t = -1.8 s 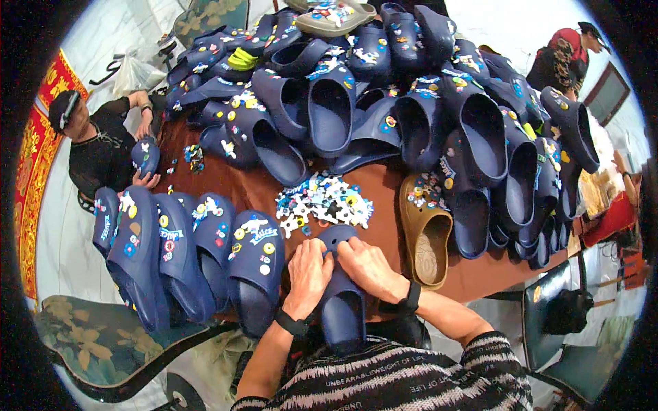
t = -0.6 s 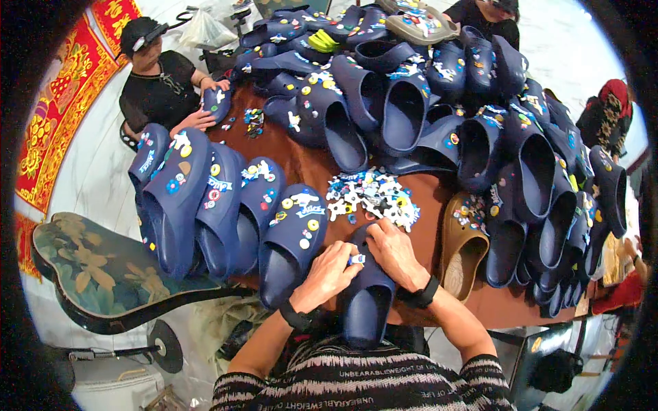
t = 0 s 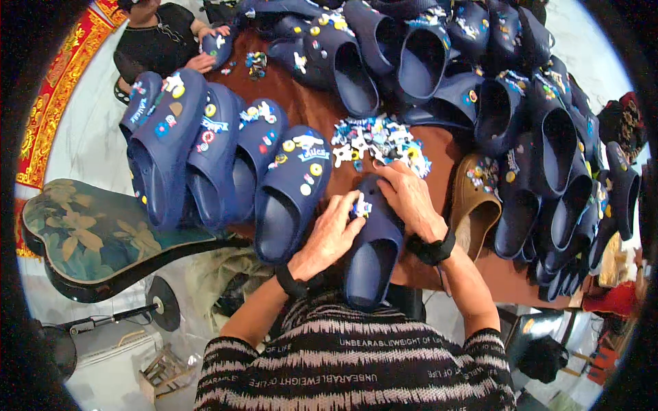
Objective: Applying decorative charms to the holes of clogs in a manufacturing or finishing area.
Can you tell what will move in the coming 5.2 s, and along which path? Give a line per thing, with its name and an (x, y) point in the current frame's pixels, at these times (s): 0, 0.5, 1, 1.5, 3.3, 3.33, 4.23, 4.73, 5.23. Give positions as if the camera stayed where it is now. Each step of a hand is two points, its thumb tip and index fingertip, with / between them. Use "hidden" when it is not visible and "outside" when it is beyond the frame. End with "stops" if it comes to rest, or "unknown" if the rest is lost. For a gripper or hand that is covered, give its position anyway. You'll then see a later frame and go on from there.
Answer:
left hand: (360, 222)/(356, 196) (373, 253)/(346, 198) (371, 255)/(345, 197) (371, 252)/(349, 201) (357, 241)/(356, 198) stops
right hand: (383, 182)/(382, 174) (357, 218)/(364, 201) (360, 207)/(367, 199) (353, 213)/(361, 209) (398, 162)/(399, 154) (398, 163)/(399, 154) (402, 181)/(407, 182) (401, 183)/(409, 183) (398, 189)/(405, 184)

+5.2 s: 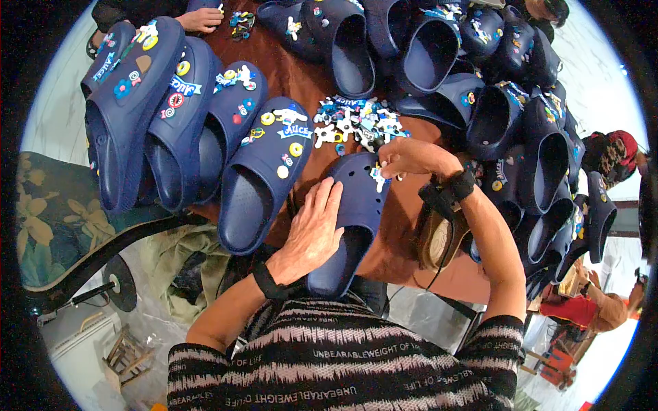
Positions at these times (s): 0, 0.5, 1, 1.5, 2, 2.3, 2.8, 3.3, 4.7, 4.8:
blue Alice banner charm: hidden hidden hidden hidden hidden hidden hidden (398, 169) (374, 196) (373, 196)
left hand: (336, 229)/(337, 183) (336, 226)/(338, 183) (335, 227)/(338, 183) (334, 228)/(337, 183) (334, 227)/(337, 183) (334, 227)/(338, 182) (334, 227)/(338, 182) (352, 229)/(344, 185) (359, 221)/(349, 187) (358, 221)/(350, 187)
right hand: (380, 175)/(387, 171) (381, 175)/(385, 159) (382, 185)/(385, 171) (398, 133)/(403, 132) (394, 135)/(398, 126) (400, 133)/(401, 124) (393, 136)/(400, 123) (399, 178)/(399, 176) (377, 201)/(388, 205) (379, 200)/(387, 205)

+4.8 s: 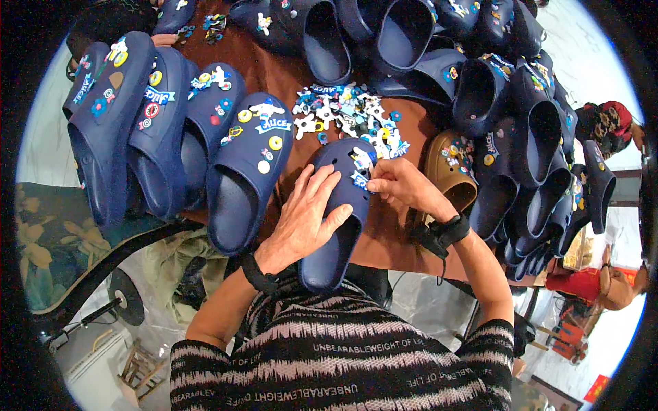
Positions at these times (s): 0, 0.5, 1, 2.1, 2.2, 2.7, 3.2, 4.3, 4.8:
blue Alice banner charm: (361, 182) (363, 173) (364, 164) (355, 184) (355, 183) (364, 185) stops
right hand: (369, 186)/(377, 190) (370, 173)/(377, 181) (371, 168)/(374, 175) (360, 189)/(374, 188) (360, 188)/(377, 186) (384, 169)/(392, 172) (398, 118)/(385, 103) (371, 196)/(373, 206) (363, 197)/(369, 214)

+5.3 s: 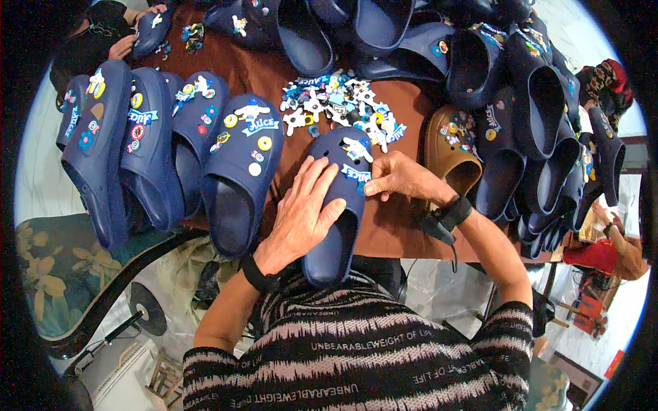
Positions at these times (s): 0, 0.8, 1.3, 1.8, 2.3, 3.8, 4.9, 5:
right hand: (362, 193)/(380, 192) (363, 191)/(377, 201) (365, 190)/(374, 198) (365, 201)/(363, 188) (361, 185)/(370, 184) (380, 102)/(380, 97) (367, 90)/(376, 87) (372, 92)/(379, 90)

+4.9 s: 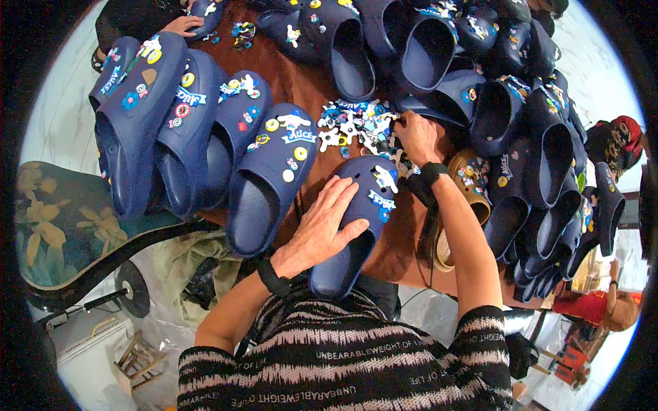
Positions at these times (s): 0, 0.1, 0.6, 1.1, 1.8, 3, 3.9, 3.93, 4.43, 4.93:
small dark round charm: hidden hidden hidden hidden hidden hidden (402, 166) (402, 170) (393, 192) (390, 189)
left hand: (363, 225)/(352, 185) (362, 224)/(349, 183) (349, 226)/(329, 183) (351, 227)/(339, 191) (349, 223)/(340, 188) (367, 217)/(360, 183) (367, 216)/(359, 177) stops
right hand: (395, 123)/(403, 121) (400, 125)/(406, 125) (364, 164)/(365, 164) (365, 172)/(374, 166) (380, 164)/(387, 160) (402, 146)/(403, 142) (402, 170)/(405, 165) (401, 174)/(405, 171) (396, 201)/(400, 198) (397, 206)/(393, 198)

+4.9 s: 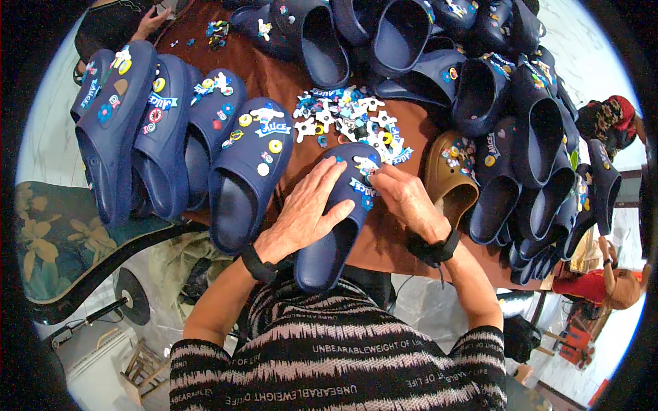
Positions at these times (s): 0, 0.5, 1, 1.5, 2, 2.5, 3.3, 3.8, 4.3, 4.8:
small dark round charm: (372, 176) (370, 177) (369, 180) (370, 177) (367, 173) (367, 174) (369, 152) hidden hidden hidden
left hand: (348, 205)/(340, 163) (346, 205)/(342, 166) (360, 173)/(363, 151) (360, 167)/(362, 156) (353, 163)/(358, 148) (343, 181)/(348, 161) (371, 204)/(362, 180) (369, 204)/(360, 181) (350, 195)/(347, 173) (345, 222)/(340, 187)
right hand: (381, 193)/(376, 185) (382, 191)/(381, 188) (375, 190)/(373, 184) (382, 191)/(375, 183) (378, 189)/(374, 183) (379, 188)/(370, 181) (369, 155)/(372, 152) (370, 164)/(375, 155) (384, 165)/(381, 160) (374, 184)/(373, 175)

